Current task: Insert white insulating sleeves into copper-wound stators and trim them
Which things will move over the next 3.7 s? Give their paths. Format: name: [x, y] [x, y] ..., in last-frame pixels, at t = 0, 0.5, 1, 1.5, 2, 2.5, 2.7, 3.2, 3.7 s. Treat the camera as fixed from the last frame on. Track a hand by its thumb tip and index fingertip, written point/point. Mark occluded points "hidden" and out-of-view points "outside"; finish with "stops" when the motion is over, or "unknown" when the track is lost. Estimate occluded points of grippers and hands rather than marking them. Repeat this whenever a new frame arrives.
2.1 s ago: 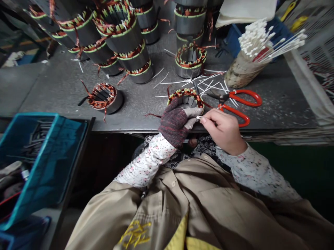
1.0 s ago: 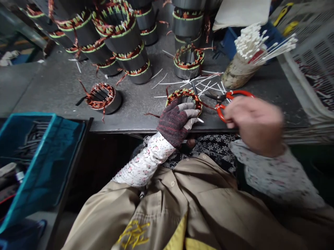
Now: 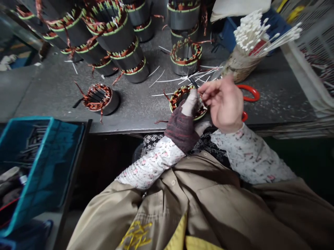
copper-wound stator: [188, 103] [190, 102] [191, 104] [185, 103] [185, 103] [184, 103] [184, 103] [186, 103] [195, 105]
white insulating sleeve: [204, 103] [212, 77] [210, 80] [201, 69] [202, 69] [203, 68] [203, 68] [204, 70] [215, 68]
white insulating sleeve: hidden hidden [286, 36] [215, 115] [201, 115] [198, 115] [196, 116] [212, 118] [212, 86]
left hand: [209, 123]/[194, 90] [181, 119]/[184, 113] [193, 122]/[191, 119] [199, 120]/[193, 112] [195, 113]/[191, 89] [196, 114]/[201, 109] [196, 115]/[201, 110] [198, 118]/[196, 117] [188, 119]/[194, 111]
right hand: [220, 76]/[207, 95] [190, 118]/[193, 119] [247, 49]/[244, 54] [222, 141]/[217, 142] [203, 116]/[201, 121] [199, 113]/[201, 120] [197, 118]/[203, 128] [229, 111]/[229, 128] [207, 121]/[200, 119]

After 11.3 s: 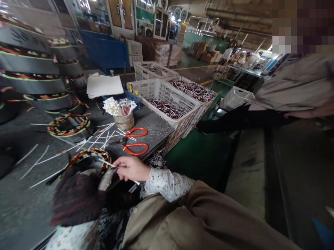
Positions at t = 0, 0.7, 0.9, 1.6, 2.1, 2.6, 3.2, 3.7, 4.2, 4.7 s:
white insulating sleeve: [119, 170] [124, 163] [123, 163] [131, 178] [126, 179] [130, 176] [129, 176] [130, 178] [126, 176] [125, 177]
right hand: [111, 173]/[111, 172] [106, 156]/[115, 160] [106, 157]/[115, 161] [118, 172]/[126, 176] [110, 176]/[115, 178] [119, 175]/[122, 176] [114, 176]/[121, 176] [102, 175]/[112, 176] [103, 178]/[114, 176] [106, 180]/[115, 174]

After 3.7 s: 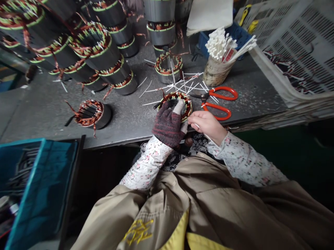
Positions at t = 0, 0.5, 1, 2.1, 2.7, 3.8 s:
red-handled scissors: [213, 100] [213, 100] [213, 100] [213, 100] [213, 100] [208, 109]
white insulating sleeve: [205, 134] [202, 130] [201, 131] [194, 119] [198, 121] [191, 108]
left hand: [186, 121]/[185, 100] [188, 122]/[183, 101] [185, 117]/[178, 96] [188, 116]/[191, 111] [188, 119]/[183, 119] [185, 131]/[177, 121]
right hand: [183, 118]/[191, 124] [184, 121]/[192, 124] [187, 124]/[191, 124] [187, 117]/[195, 121] [208, 114]/[214, 126] [199, 110]/[199, 96]

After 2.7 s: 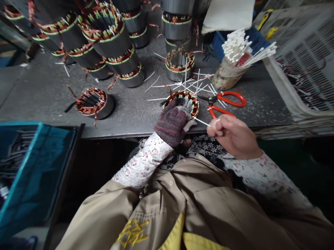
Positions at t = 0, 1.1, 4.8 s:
red-handled scissors: [220, 103] [215, 113] [220, 102]
white insulating sleeve: [206, 124] [197, 109] hidden
left hand: [193, 120]/[188, 119] [188, 132]/[181, 120] unknown
right hand: [218, 118]/[221, 130] [205, 113]/[207, 98] [187, 122]/[182, 113]

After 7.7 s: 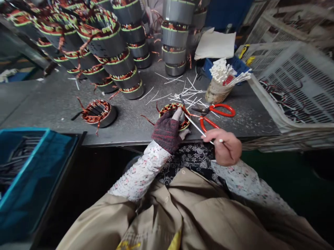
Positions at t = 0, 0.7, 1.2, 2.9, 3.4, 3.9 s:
white insulating sleeve: [199, 130] [190, 126] [188, 124] [183, 97] [183, 112] [185, 109]
left hand: [187, 129]/[182, 108] [184, 124]/[177, 105] [186, 125]/[188, 121] [184, 134]/[186, 123] [175, 130]/[178, 117] [166, 128]/[173, 125]
right hand: [213, 142]/[208, 144] [190, 128]/[190, 129] [190, 125]/[191, 130] [180, 92]/[181, 106] [177, 131]/[177, 125] [178, 130]/[179, 129]

